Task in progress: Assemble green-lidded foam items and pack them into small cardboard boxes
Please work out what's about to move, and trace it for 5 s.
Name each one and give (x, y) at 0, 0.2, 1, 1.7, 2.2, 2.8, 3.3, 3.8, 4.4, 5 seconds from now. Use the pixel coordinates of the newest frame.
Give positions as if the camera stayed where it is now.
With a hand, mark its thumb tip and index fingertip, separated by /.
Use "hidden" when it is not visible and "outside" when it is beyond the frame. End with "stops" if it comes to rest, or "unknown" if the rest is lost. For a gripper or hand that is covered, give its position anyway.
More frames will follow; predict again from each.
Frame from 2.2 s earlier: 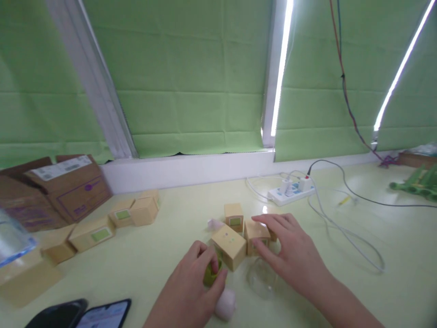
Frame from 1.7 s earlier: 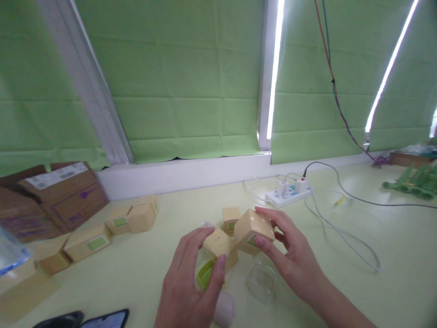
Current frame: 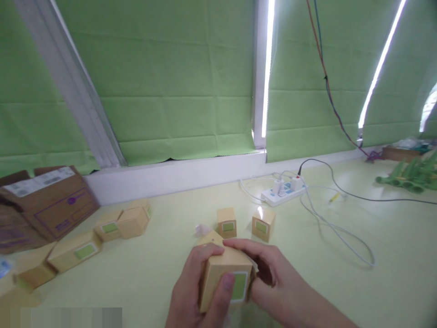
small cardboard box with green label: (227, 279) (214, 277) (198, 265) (216, 277) (177, 243) (171, 257) stops
green plastic lid: hidden hidden hidden hidden (262, 242) (250, 246) (257, 237) (244, 259) (236, 254) (242, 261)
clear plastic container with yellow sticker: hidden hidden hidden hidden (258, 256) (245, 262) (231, 287) (206, 284) (206, 286) (216, 304)
white foam item: hidden hidden hidden hidden hidden hidden (247, 241) (235, 267) (228, 262) (234, 273)
right hand: (240, 284)/(225, 246) (249, 279)/(229, 246) (242, 272)/(232, 281) (231, 265)/(229, 276) (266, 220)/(262, 230) (255, 228)/(254, 241) (265, 225)/(257, 231) (249, 239)/(249, 250) (242, 245)/(237, 235) (238, 271)/(231, 254)

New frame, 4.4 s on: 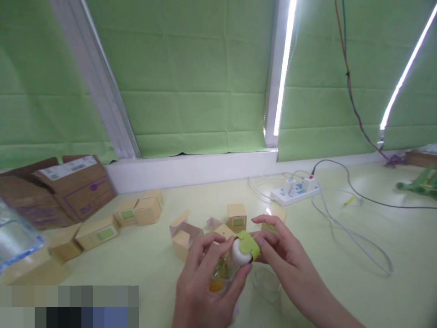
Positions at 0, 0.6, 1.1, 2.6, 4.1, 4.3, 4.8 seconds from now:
green plastic lid: (249, 245) (254, 253) (252, 252) (274, 250) (262, 235) (253, 247) (244, 256)
clear plastic container with yellow sticker: (221, 272) (231, 289) (216, 278) (255, 291) (268, 306) stops
white foam item: (240, 252) (246, 264) (239, 255) (259, 250) (256, 254) hidden hidden
clear plastic container: (266, 282) hidden hidden (271, 276) (274, 271) hidden hidden
left hand: (241, 264)/(237, 246) (240, 273)/(247, 258) (238, 269)/(237, 253) (249, 303)/(266, 267) (258, 290)/(252, 288) (240, 264)/(244, 262) (250, 266)/(247, 251)
right hand: (256, 237)/(250, 228) (250, 262)/(243, 246) (249, 264)/(241, 241) (260, 247)/(259, 247) (265, 238)/(256, 214) (256, 255)/(248, 218) (244, 277)/(248, 248)

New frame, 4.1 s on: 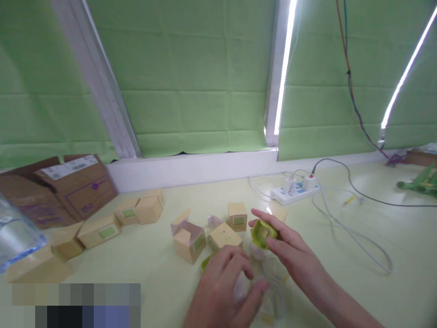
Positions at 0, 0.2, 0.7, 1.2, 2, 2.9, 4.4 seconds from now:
green plastic lid: (263, 233) (253, 245) (245, 253) (237, 249) (242, 252) (243, 257) (259, 234)
yellow plastic loop: hidden hidden hidden (250, 248) (255, 247) (253, 255) (217, 237)
left hand: (258, 287)/(253, 285) (241, 261)/(245, 259) (251, 263)/(248, 249) (234, 245)/(238, 242) (242, 256)/(243, 245) (248, 266)/(243, 252) (220, 238)/(217, 243)
right hand: (265, 236)/(257, 213) (257, 252)/(249, 216) (245, 274)/(248, 245) (253, 256)/(249, 245) (256, 255)/(250, 248) (253, 261)/(251, 267) (256, 250)/(259, 220)

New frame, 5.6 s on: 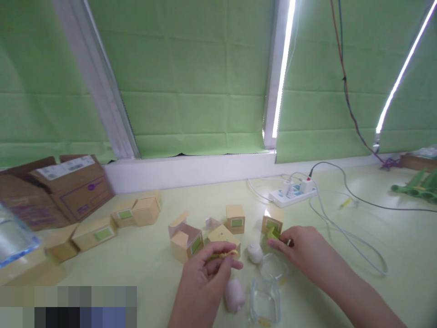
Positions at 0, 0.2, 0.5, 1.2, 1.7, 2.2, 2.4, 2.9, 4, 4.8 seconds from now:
small cardboard box with green label: (272, 222) (272, 222) (272, 222) (275, 218) (241, 253) (228, 270) (234, 271) (215, 260) (223, 265) (206, 256)
green plastic lid: (275, 237) (276, 239) (276, 246) (281, 243) stops
yellow plastic loop: (230, 254) (232, 257) (235, 261) (240, 274) stops
left hand: (236, 257)/(234, 252) (239, 261)/(235, 259) (235, 263)/(240, 266) (230, 257)/(236, 255) (239, 259)/(229, 232) (237, 266)/(234, 254) (242, 268)/(237, 253) (221, 242)/(220, 238) (229, 252)/(222, 244) (199, 230)/(209, 225)
right hand: (271, 239)/(284, 257) (274, 245)/(283, 255) (273, 232)/(282, 248) (277, 216)/(284, 198) (253, 255)/(246, 226) (249, 276)/(236, 243) (256, 281)/(237, 240) (259, 263)/(241, 257) (248, 258)/(237, 264) (296, 205)/(290, 213)

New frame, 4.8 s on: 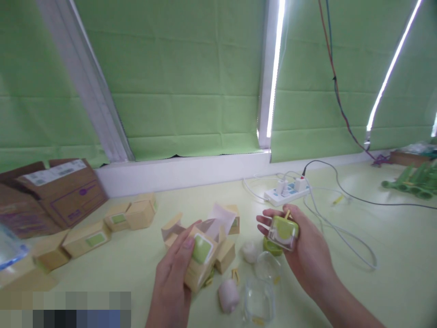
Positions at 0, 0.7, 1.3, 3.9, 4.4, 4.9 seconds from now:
small cardboard box with green label: (200, 258) (267, 212) (265, 218) (260, 221) stops
green plastic lid: (285, 227) (287, 224) (282, 227) (260, 247) (258, 236) (239, 252)
clear plastic container with yellow sticker: (281, 239) hidden hidden (209, 319) stops
white foam item: (283, 234) hidden hidden (250, 257) (246, 241) (231, 263)
left hand: (192, 232)/(204, 226) (218, 253)/(220, 229) (222, 254)/(226, 234) unknown
right hand: (288, 204)/(282, 213) (266, 224)/(273, 208) (265, 225)/(270, 214) (269, 222)/(244, 230) (259, 226)/(245, 228) (238, 259)/(228, 245)

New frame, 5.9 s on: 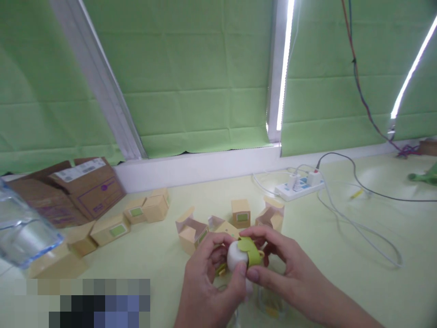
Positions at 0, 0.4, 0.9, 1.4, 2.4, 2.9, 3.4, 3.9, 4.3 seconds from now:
green plastic lid: (251, 251) (254, 253) (253, 247) (269, 228) (230, 253) (232, 261) (236, 264) (240, 268) (240, 269)
white foam item: (236, 256) (241, 259) (241, 250) (210, 235) (206, 257) (210, 261) (214, 263) stops
yellow plastic loop: (261, 254) (265, 255) (266, 246) (259, 247) (245, 250) (249, 259) (254, 262) (255, 265) (254, 266)
left hand: (239, 260)/(238, 246) (247, 266)/(242, 250) (252, 264)/(245, 239) (212, 236)/(207, 221) (232, 244)/(226, 249) (237, 256)/(229, 257) (239, 251)/(231, 259) (242, 258)/(232, 264) (244, 259)/(233, 267)
right hand: (247, 269)/(242, 237) (252, 271)/(247, 238) (251, 269)/(245, 231) (272, 235)/(263, 212) (253, 261)/(248, 245) (255, 267)/(249, 255) (255, 269)/(249, 263) (255, 268)/(249, 268) (253, 270)/(248, 272)

